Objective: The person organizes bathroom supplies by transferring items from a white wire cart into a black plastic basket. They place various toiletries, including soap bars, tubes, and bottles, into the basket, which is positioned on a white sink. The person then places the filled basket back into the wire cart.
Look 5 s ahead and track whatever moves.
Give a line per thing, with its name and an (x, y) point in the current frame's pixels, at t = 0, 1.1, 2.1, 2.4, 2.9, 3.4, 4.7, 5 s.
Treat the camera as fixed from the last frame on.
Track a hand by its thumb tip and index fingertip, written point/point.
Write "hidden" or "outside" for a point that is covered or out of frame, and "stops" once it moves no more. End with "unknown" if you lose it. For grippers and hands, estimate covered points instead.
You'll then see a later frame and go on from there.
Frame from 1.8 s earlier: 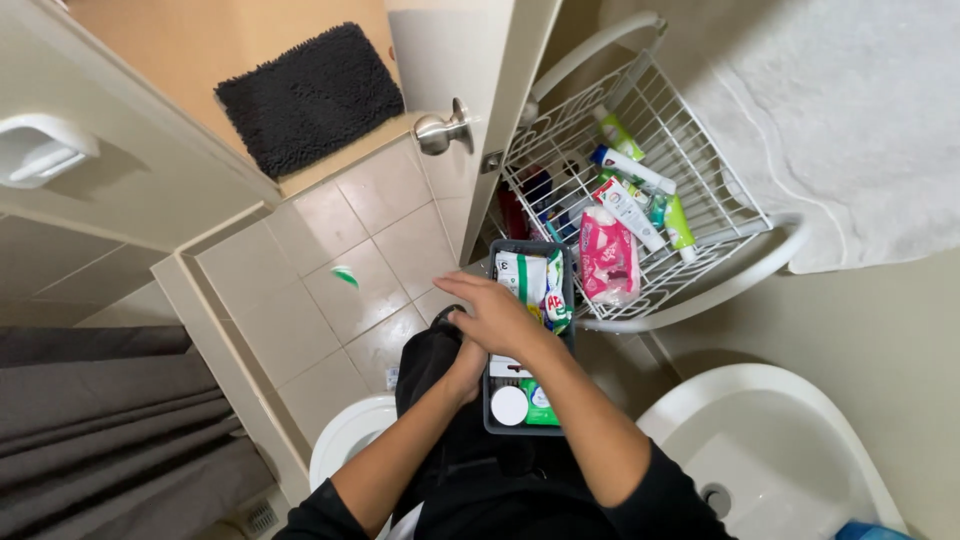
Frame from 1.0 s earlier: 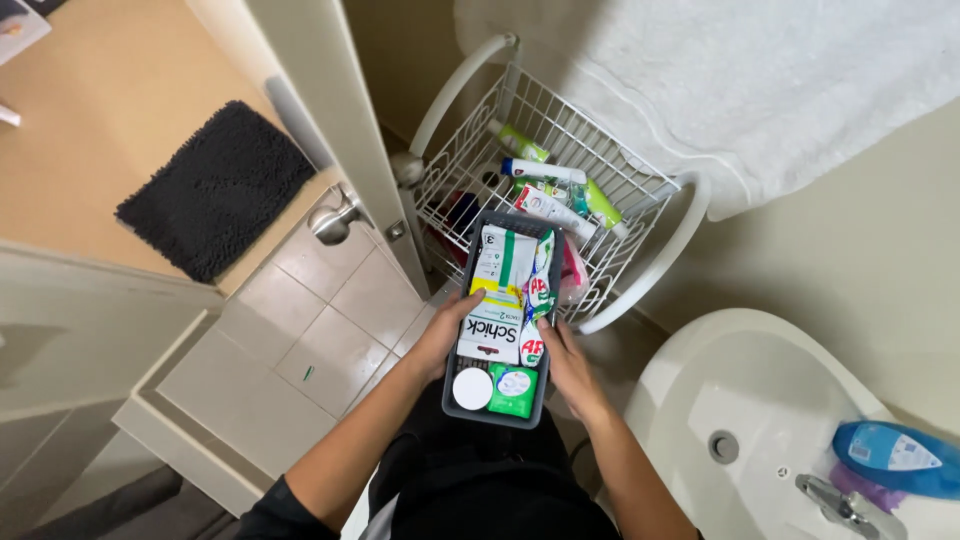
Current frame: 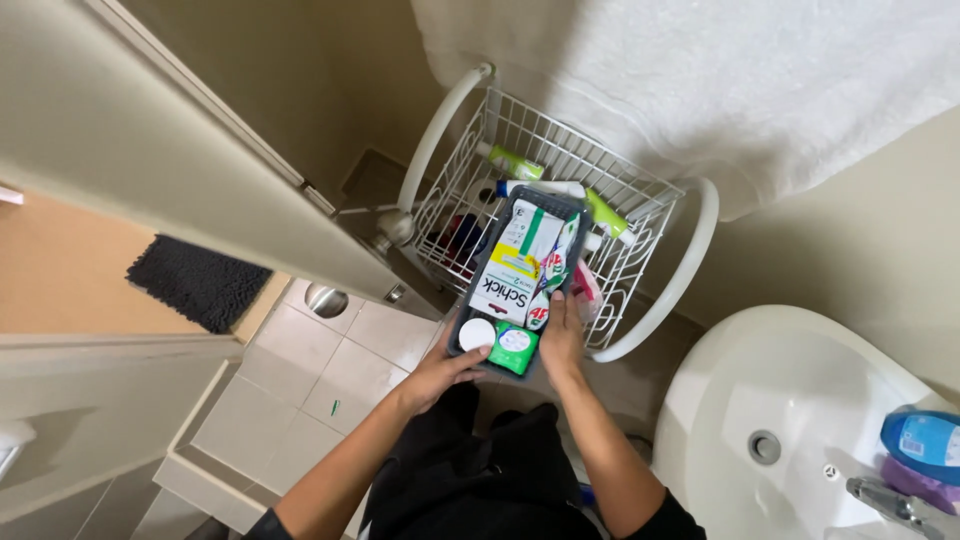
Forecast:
black plastic basket of toiletries: (519, 282) (521, 283) (490, 335) (493, 359) (462, 334) (463, 315) (558, 326) (548, 312)
pink plastic packet: (586, 285) (586, 285) (586, 285) (551, 248) (522, 261) (527, 244) stops
lime green bottle with white cap: (513, 162) (513, 162) (513, 162) (513, 162) (513, 162) (513, 162) (514, 169) (546, 177)
white tube with blue cap: (540, 189) (540, 189) (540, 189) (540, 189) (540, 189) (540, 189) (544, 197) (554, 207)
left hand: (487, 350)/(469, 307) (490, 268)/(476, 265) (457, 339)/(468, 340) (461, 368)/(462, 364) (435, 339)/(433, 333) (435, 318)/(446, 321) (517, 185)/(499, 157) (538, 213)/(526, 184)
right hand: (559, 293)/(559, 284) (559, 294)/(552, 288) (545, 305)/(546, 291) (538, 277)/(579, 254) (543, 262)/(551, 244) (534, 275)/(562, 249) (582, 371)/(574, 360) (573, 358)/(563, 355)

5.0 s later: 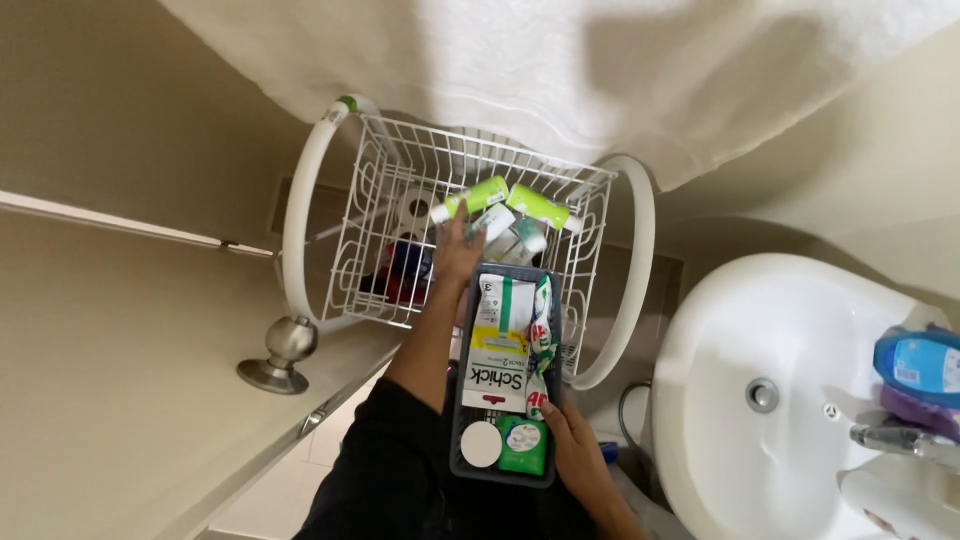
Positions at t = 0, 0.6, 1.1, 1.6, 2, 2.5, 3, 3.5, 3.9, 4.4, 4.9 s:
black plastic basket of toiletries: (506, 375) (510, 407) (467, 361) (403, 242) (395, 240) (388, 238) stops
pink plastic packet: (472, 280) (443, 304) (400, 341) (463, 358) stops
lime green bottle with white cap: (473, 198) (477, 218) (477, 218) (477, 218) (477, 218) (477, 218) (467, 223) (457, 192) (461, 188) (469, 192) (479, 191)
white tube with blue cap: (492, 224) hidden hidden (496, 286) stops
left hand: (477, 231)/(455, 201) (473, 292)/(480, 252) (387, 308)/(418, 307) (415, 348)/(391, 319) (428, 356)/(397, 313) (427, 386)/(417, 333) (434, 337)/(419, 294) (438, 321)/(428, 275) (429, 332)/(420, 280) (431, 331)/(423, 280) (436, 331)/(427, 287)
right hand: (547, 406)/(536, 398) (551, 424)/(541, 402) (511, 377)/(506, 357) (435, 264)/(452, 240) (428, 269)/(440, 265) (474, 258)/(477, 232) (480, 224)/(481, 215) (465, 184)/(467, 172) (459, 193)/(463, 161) (471, 194)/(464, 171) (534, 230)/(553, 207)

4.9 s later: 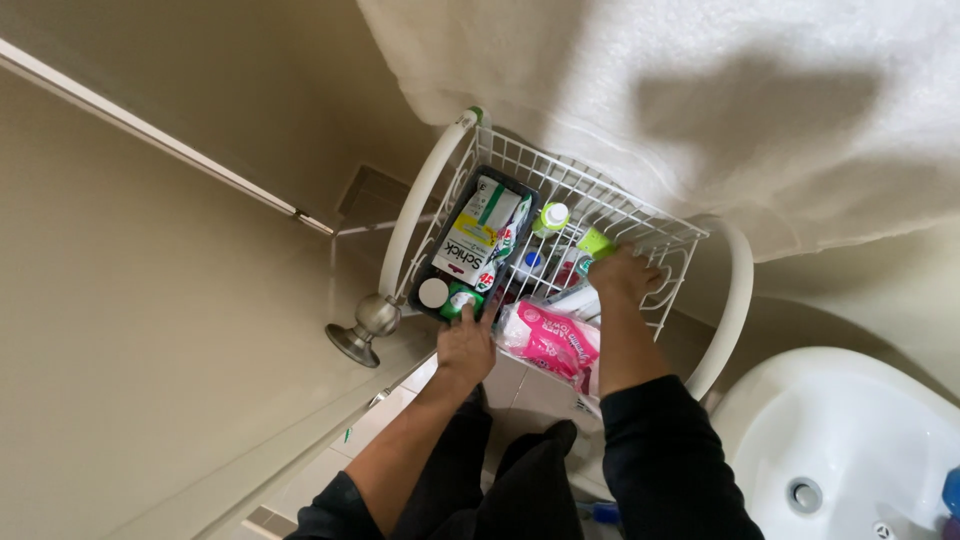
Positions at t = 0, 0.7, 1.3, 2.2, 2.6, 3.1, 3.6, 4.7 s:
lime green bottle with white cap: (550, 220) (556, 214) (561, 209) (553, 206) (562, 201) (558, 209) stops
lime green bottle with white cap: (598, 245) (584, 236) (588, 226) (576, 221) (579, 211) stops
left hand: (490, 343)/(488, 300) (546, 227)/(564, 201) (545, 207)/(566, 190) (537, 221)/(546, 178) (548, 209)/(562, 182) stops
right hand: (598, 263)/(618, 245) (589, 263)/(622, 245) (587, 220)/(595, 200) (575, 220)/(581, 195) stops

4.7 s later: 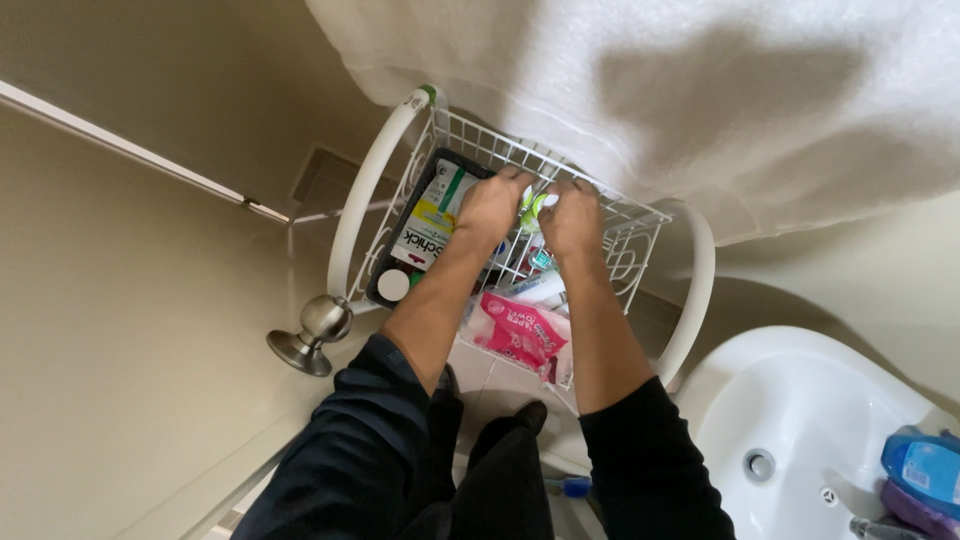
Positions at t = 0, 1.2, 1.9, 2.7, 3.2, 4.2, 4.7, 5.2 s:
lime green bottle with white cap: (542, 206) (553, 211) (557, 213) (552, 213) (556, 210) (551, 229) (558, 212) (563, 198)
left hand: (512, 194)/(532, 177) (520, 216)/(507, 164) (524, 218)/(531, 178) (511, 276)/(501, 234) (512, 220)/(523, 157) (488, 304)/(480, 268) (506, 253)/(500, 211) (527, 203)/(544, 170)
right hand: (547, 210)/(552, 188) (541, 235)/(575, 199) (542, 224)/(572, 197) (543, 276)/(572, 260) (554, 218)/(575, 211) (551, 212)/(539, 186) (566, 195)/(568, 180) (565, 208)/(568, 182)

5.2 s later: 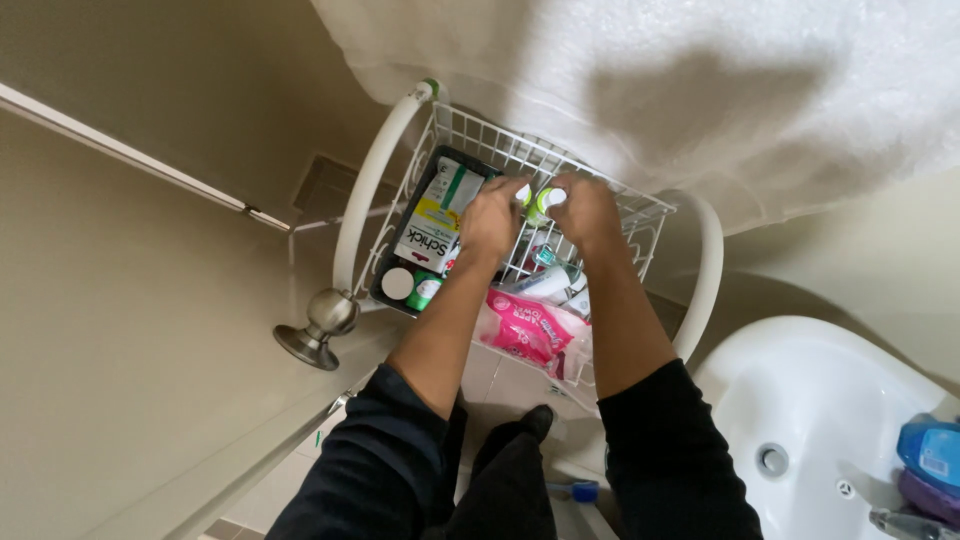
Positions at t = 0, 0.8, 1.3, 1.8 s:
lime green bottle with white cap: (522, 197) (532, 220) stops
lime green bottle with white cap: (546, 202) (564, 230) stops
left hand: (512, 208)/(527, 174) (513, 285)/(509, 253) (478, 421)/(478, 386) (529, 360)/(524, 331)
right hand: (551, 210)/(553, 183) (555, 279)/(580, 277) (554, 296)/(585, 284) (595, 331)/(582, 320)

